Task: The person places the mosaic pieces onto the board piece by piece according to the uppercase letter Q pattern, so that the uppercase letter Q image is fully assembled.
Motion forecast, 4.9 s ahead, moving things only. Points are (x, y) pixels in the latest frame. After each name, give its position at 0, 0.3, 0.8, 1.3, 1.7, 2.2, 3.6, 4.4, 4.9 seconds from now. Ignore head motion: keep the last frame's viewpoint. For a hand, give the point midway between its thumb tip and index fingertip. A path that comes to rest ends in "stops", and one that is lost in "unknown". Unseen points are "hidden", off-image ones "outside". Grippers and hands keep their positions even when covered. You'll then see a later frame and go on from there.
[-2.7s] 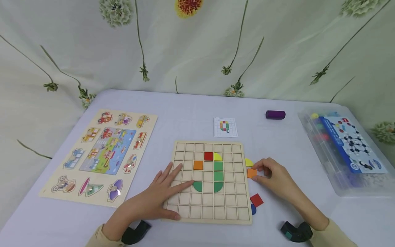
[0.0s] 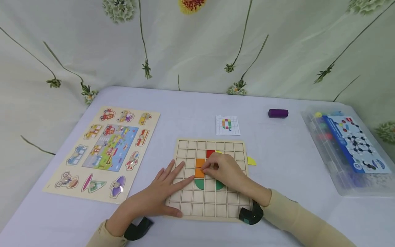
yellow quarter-circle tile: (251, 161) (251, 161) (251, 161) (250, 161) (251, 162) (246, 155) (201, 154) (201, 151) (200, 147)
right hand: (195, 171) (201, 163) (244, 151) (242, 161) (243, 162) (238, 155) (194, 153) (194, 151) (193, 147)

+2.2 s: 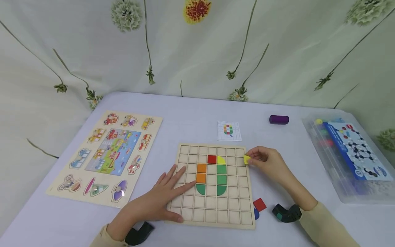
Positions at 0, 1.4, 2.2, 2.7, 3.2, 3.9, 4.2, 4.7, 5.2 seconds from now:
yellow quarter-circle tile: (247, 160) (203, 159) (203, 156) (202, 151) (201, 157) stops
right hand: (239, 159) (195, 157) (196, 155) (195, 152) (195, 158) (196, 157) (210, 148) (254, 188) (251, 203)

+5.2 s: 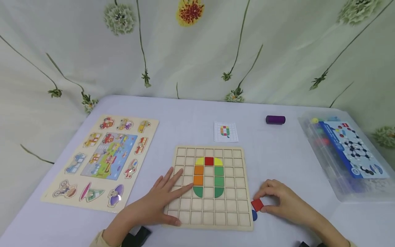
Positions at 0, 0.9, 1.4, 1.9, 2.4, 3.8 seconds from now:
red square tile: (257, 204) (222, 181) (209, 190) stops
blue quarter-circle tile: (254, 215) (254, 215) (254, 215) (254, 215) (254, 215) (255, 205)
right hand: (248, 205) (216, 182) (202, 192) (201, 194) (222, 189) (247, 205)

